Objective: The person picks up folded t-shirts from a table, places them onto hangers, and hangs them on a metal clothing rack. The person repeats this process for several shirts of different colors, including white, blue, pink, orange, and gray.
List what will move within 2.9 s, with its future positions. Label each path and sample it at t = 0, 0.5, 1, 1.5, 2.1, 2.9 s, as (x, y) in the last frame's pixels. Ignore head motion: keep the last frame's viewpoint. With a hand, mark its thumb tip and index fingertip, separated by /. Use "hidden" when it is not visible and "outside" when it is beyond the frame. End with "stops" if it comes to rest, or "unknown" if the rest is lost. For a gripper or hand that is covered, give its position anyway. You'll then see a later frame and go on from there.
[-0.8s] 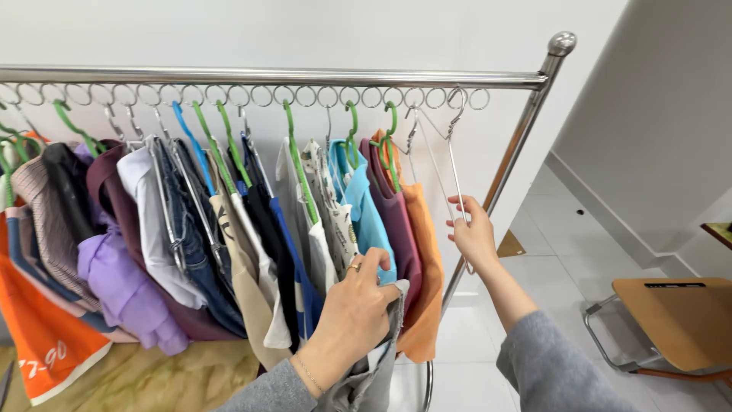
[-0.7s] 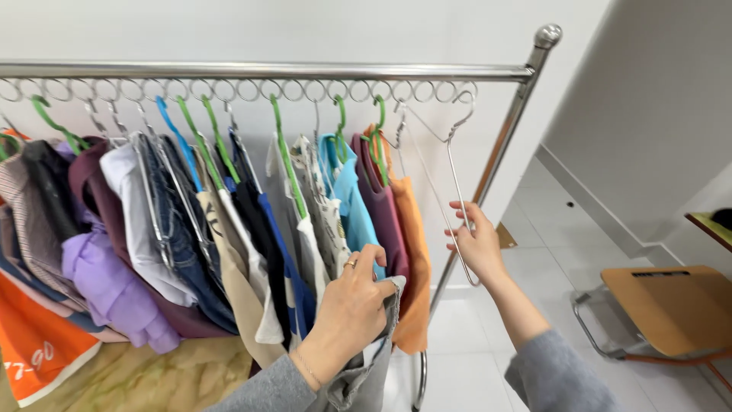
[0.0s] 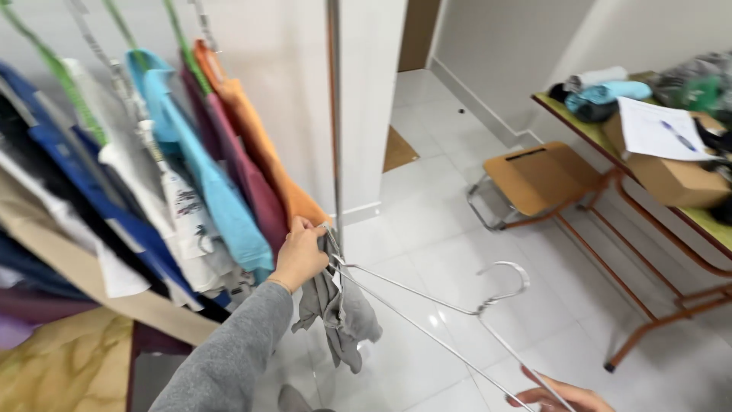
silver wire hanger: (467, 330) (469, 307) (571, 369) (460, 303) (563, 321) (431, 209)
gray t-shirt: (337, 309) (394, 282) (464, 363) (392, 335) (491, 361) (397, 259)
left hand: (317, 254)/(327, 233) (445, 301)/(465, 266) (465, 294)/(429, 291) (381, 256)/(360, 256) (413, 252)/(395, 255) (360, 199)/(342, 182)
right hand: (540, 401)/(519, 368) (511, 385)/(497, 341) (556, 373)/(502, 364) (560, 389)/(566, 385) (606, 334)/(598, 327) (463, 234)/(456, 236)

